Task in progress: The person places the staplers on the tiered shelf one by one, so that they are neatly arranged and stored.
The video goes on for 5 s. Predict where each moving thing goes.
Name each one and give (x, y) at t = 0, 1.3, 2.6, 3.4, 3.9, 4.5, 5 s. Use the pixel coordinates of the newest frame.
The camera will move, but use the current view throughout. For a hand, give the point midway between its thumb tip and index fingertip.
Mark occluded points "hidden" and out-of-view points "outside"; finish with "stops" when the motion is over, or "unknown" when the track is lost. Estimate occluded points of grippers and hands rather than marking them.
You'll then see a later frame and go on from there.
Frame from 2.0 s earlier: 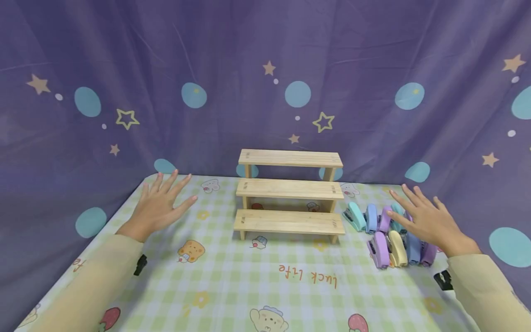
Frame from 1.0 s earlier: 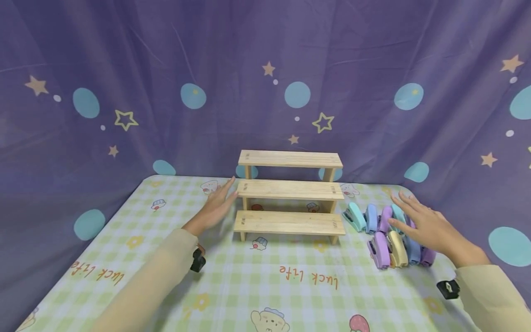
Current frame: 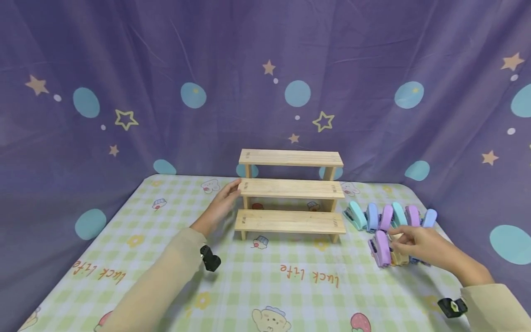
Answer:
purple mini stapler: (381, 249) (380, 245) (316, 178) (282, 149) (271, 145) stops
right hand: (382, 241) (378, 249) (313, 183) (278, 154) (266, 150) stops

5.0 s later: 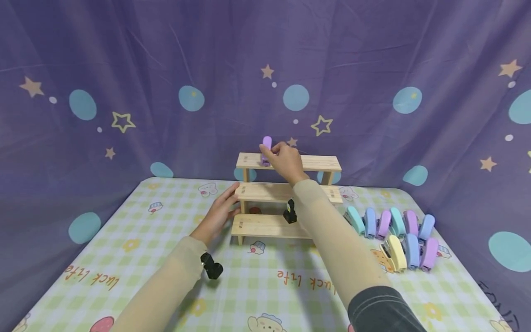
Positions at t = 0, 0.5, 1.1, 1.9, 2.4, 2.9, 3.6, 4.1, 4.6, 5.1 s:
yellow mini stapler: (396, 253) (396, 253) (396, 253) (396, 253) (396, 253) (395, 254) (393, 255) (394, 248) (386, 219) (361, 193)
right hand: (260, 151) (271, 148) (302, 166) (374, 206) (391, 234) (390, 251) (388, 260) (389, 252) (380, 224) (356, 200)

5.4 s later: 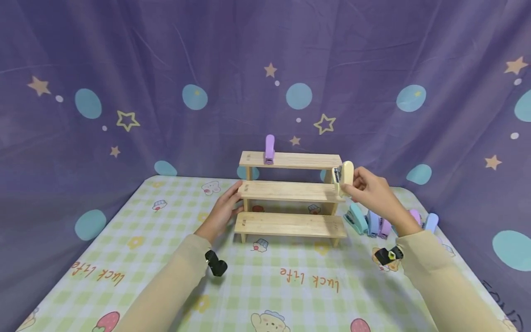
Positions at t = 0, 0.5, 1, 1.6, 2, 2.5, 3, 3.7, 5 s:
yellow mini stapler: (344, 178) (317, 157) (301, 149) (296, 150) stops
right hand: (339, 185) (310, 163) (297, 154) (290, 154) (288, 155) (287, 154) (288, 153) (303, 158) (355, 206)

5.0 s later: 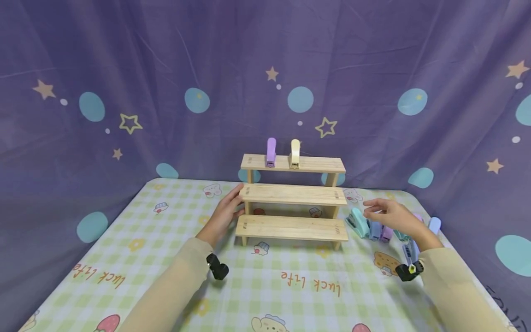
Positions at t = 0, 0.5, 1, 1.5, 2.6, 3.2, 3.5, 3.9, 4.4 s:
teal mini stapler: (358, 222) (357, 223) (358, 225) (358, 222) (349, 170) (324, 157) (320, 154) stops
right hand: (357, 209) (354, 218) (354, 231) (354, 224) (346, 173) (320, 158) (316, 156) (313, 157) (312, 154)

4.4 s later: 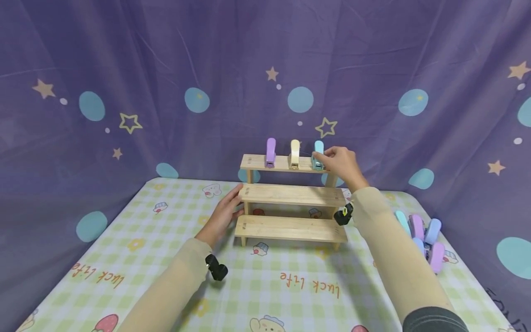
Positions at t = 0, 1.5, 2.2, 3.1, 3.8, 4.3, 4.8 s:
blue mini stapler: (418, 246) (418, 246) (418, 246) (418, 246) (416, 260) (415, 259) (409, 248)
right hand: (312, 155) (351, 180) (396, 213) (415, 246) (413, 264) (413, 264) (405, 252)

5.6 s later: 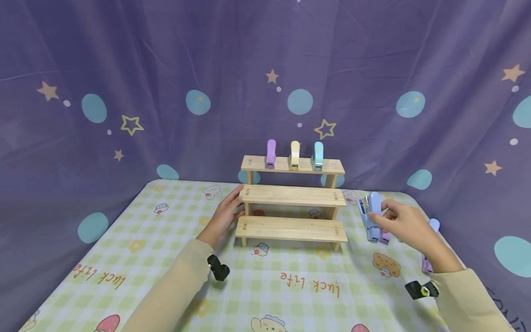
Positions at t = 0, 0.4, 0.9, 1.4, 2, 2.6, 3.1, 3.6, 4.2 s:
blue mini stapler: (371, 210) (336, 200) (298, 192) (267, 188) (256, 185) stops
right hand: (367, 216) (332, 205) (294, 198) (263, 192) (251, 189) (248, 189) (256, 188) (285, 192) (329, 193)

